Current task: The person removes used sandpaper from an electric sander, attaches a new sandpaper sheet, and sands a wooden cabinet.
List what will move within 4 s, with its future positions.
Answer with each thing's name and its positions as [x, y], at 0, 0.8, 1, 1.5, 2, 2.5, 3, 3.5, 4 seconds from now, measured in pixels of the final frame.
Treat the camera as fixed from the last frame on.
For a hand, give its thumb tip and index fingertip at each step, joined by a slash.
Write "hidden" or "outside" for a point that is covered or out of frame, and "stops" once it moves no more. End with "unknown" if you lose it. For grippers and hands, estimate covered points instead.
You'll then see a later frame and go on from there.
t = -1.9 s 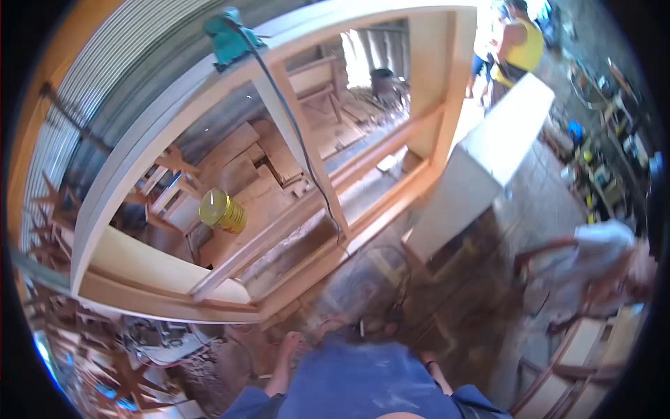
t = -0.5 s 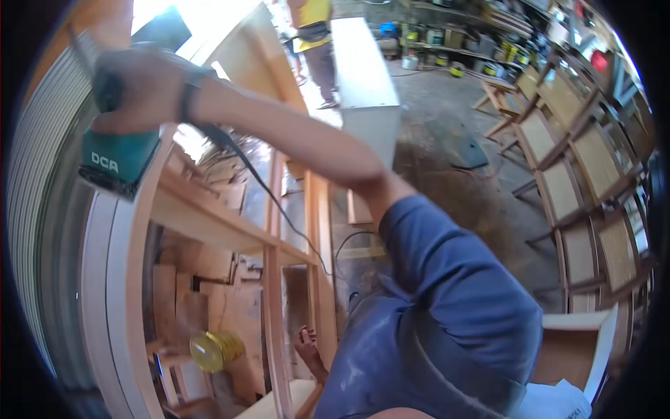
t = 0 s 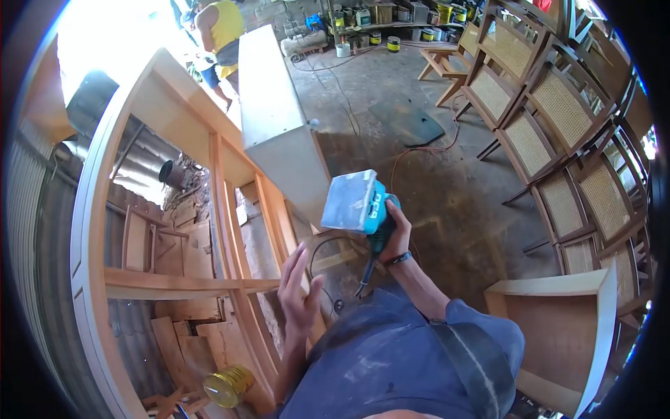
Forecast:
teal electric palm sander: [366, 207] [466, 142] [451, 122] [439, 77] [440, 52] [428, 33] [400, 20] [382, 29] [375, 36]
worn gray sandpaper sheet: [348, 200] [468, 95] [449, 77] [435, 37] [436, 16] [420, 4] outside [385, 0] [377, 0]
left hand: [321, 273]/[305, 253] [483, 92]/[477, 84] [458, 60]/[453, 57] [441, 21]/[437, 19] [442, 3]/outside outside outside outside outside
right hand: [390, 202]/[378, 195] [490, 106]/[476, 98] [471, 84]/[459, 82] [450, 39]/[441, 39] [443, 16]/[429, 13] [421, 3]/[410, 4] outside outside outside/[377, 0]

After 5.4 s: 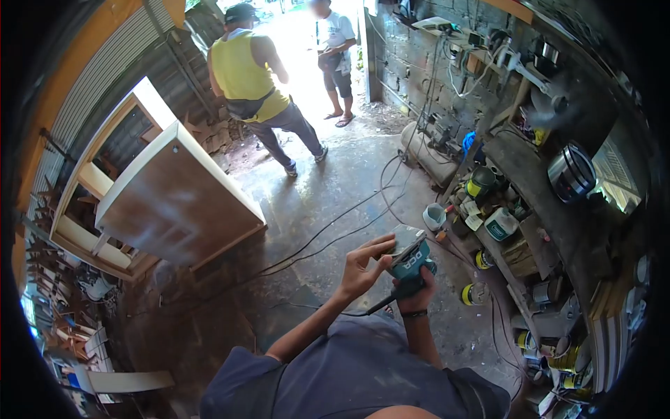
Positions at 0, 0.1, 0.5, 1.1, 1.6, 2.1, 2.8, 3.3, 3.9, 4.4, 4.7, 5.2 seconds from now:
teal electric palm sander: [409, 262] [426, 262] [451, 259] [449, 224] [423, 191] [431, 204] [494, 222] [499, 227] [495, 219] [490, 197] [469, 202] [478, 234]
worn gray sandpaper sheet: [405, 242] [421, 243] [446, 238] [446, 202] [412, 170] [437, 178] [499, 196] [508, 199] [497, 185] [482, 158] [440, 131] [497, 158]
left hand: [385, 250]/[390, 248] [408, 256]/[413, 247] [430, 239]/[435, 242] [427, 203]/[433, 202] [395, 161]/[398, 168] [416, 176]/[423, 171] [490, 196]/[491, 193] [497, 194]/[499, 195] [499, 192]/[499, 185] [482, 161]/[482, 163] [437, 130]/[438, 138] [497, 158]/[495, 160]
right hand: [423, 267]/[421, 256] [438, 268]/[433, 257] [459, 269]/[462, 255] [460, 235]/[456, 223] [433, 200]/[437, 189] [449, 212]/[439, 200] [509, 229]/[495, 219] [514, 230]/[496, 220] [512, 228]/[493, 220] [509, 204]/[493, 200] [483, 203]/[478, 195] [490, 242]/[483, 242]

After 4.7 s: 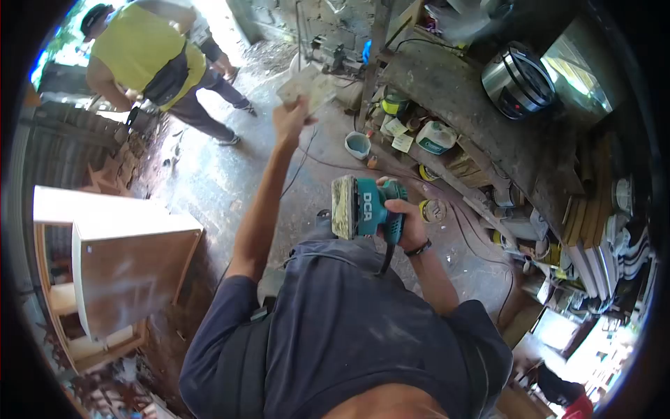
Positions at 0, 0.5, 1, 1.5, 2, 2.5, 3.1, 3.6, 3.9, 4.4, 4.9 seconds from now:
teal electric palm sander: [366, 207] [399, 214] [415, 227] [377, 243] [378, 230] [418, 231] [479, 125] [495, 109] [506, 117] stops
worn gray sandpaper sheet: [308, 90] [407, 85] [408, 76] stops
black sandpaper sheet with yellow backing: [402, 142] [402, 142] [402, 142] [402, 142] [399, 152] [389, 163] [425, 129] [494, 106] [499, 111] [502, 113] [507, 108]
left hand: [300, 95]/[307, 102] [406, 88]/[405, 90] [371, 189]/[369, 171] [385, 155]/[382, 151] [388, 153]/[387, 154] [370, 169]/[370, 164] [397, 123]/[398, 120] [476, 98]/[487, 97] [479, 101]/[485, 102] [481, 104]/[485, 106] [490, 102]/[493, 104]
right hand: [388, 205]/[381, 181] [417, 224]/[408, 221] [421, 236]/[421, 239] [380, 247]/[379, 256] [380, 235]/[378, 243] [420, 240]/[419, 242] [485, 136]/[470, 125] [506, 115]/[487, 114] [494, 133]/[486, 135] [508, 129]/[500, 126] [520, 118]/[523, 116]

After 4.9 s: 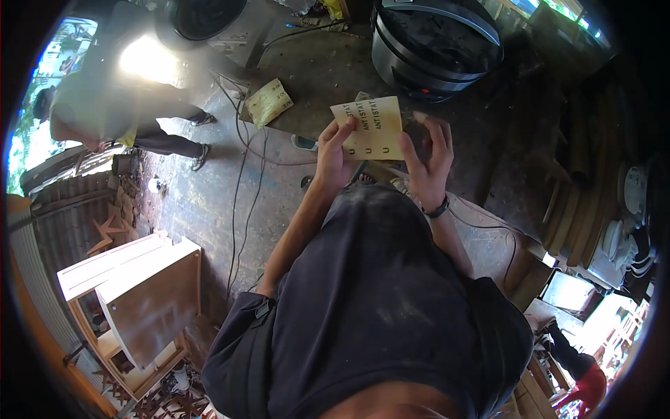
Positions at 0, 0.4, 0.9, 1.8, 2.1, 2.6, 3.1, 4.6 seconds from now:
teal electric palm sander: [366, 98] [382, 131] [390, 125] [381, 130] [374, 113] [407, 156] stops
black sandpaper sheet with yellow backing: [370, 129] [460, 122] [371, 138] [421, 131] [398, 134] [387, 135] [384, 123] [379, 107]
left hand: [350, 120]/[360, 116] [336, 117]/[362, 105] [343, 119]/[364, 104] [360, 130]/[370, 106] [367, 133]/[375, 118] [370, 130]/[363, 131] [360, 119]/[355, 114] [372, 148]/[342, 50]
right hand: [408, 131]/[418, 121] [472, 137]/[472, 136] [367, 170]/[374, 150] [399, 138]/[432, 122] [394, 151]/[441, 135] [402, 154]/[443, 151] [398, 135]/[434, 131] [409, 133]/[413, 127]

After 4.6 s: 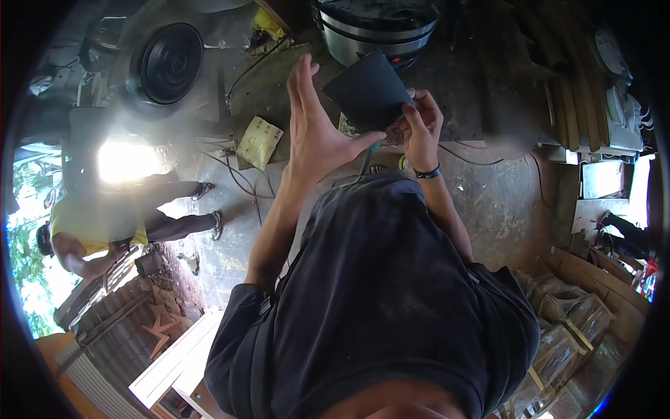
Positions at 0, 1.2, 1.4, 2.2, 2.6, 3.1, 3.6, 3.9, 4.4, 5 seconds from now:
black sandpaper sheet with yellow backing: [368, 92] [384, 117] [385, 113] [379, 113] stops
left hand: [383, 132]/[312, 55] [357, 138]/[393, 84] [357, 132]/[388, 75] [354, 137]/[379, 79] [349, 136]/[377, 77] [349, 134]/[377, 77] [346, 131]/[376, 77] [346, 130]/[376, 76] [346, 131]/[374, 76] [350, 134]/[365, 68]
right hand: [404, 103]/[405, 97] [387, 144]/[402, 87] [389, 143]/[411, 84] [388, 150]/[399, 112] [383, 149]/[399, 110] [385, 147]/[396, 114] stops

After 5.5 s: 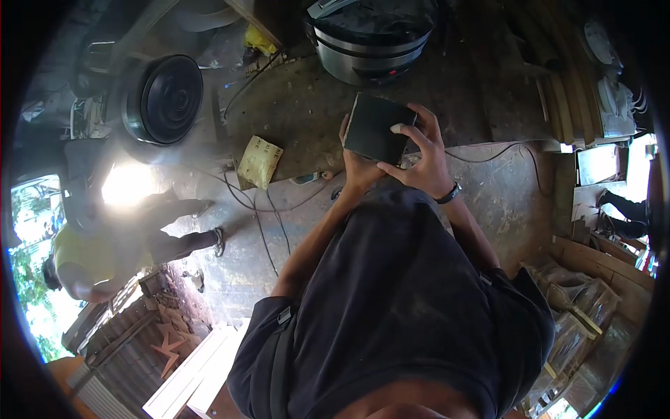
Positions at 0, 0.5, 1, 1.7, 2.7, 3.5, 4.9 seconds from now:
teal electric palm sander: [378, 133] [379, 134] [385, 136] [370, 140] [383, 139] [388, 143] [363, 157]
black sandpaper sheet with yellow backing: [379, 128] [377, 128] [385, 131] [366, 136] [382, 133] [386, 137] [357, 156]
left hand: [396, 154]/[374, 120] [399, 153]/[381, 126] [399, 153]/[380, 124] [394, 152]/[375, 130] [401, 152]/[374, 126] [362, 179]/[351, 157] [437, 129]/[385, 94]
right hand: [386, 163]/[397, 128] [374, 153]/[394, 38] [526, 90]/[450, 6] [370, 148]/[340, 85] [404, 112]/[403, 99] [404, 173]/[400, 110] [371, 195]/[367, 145]

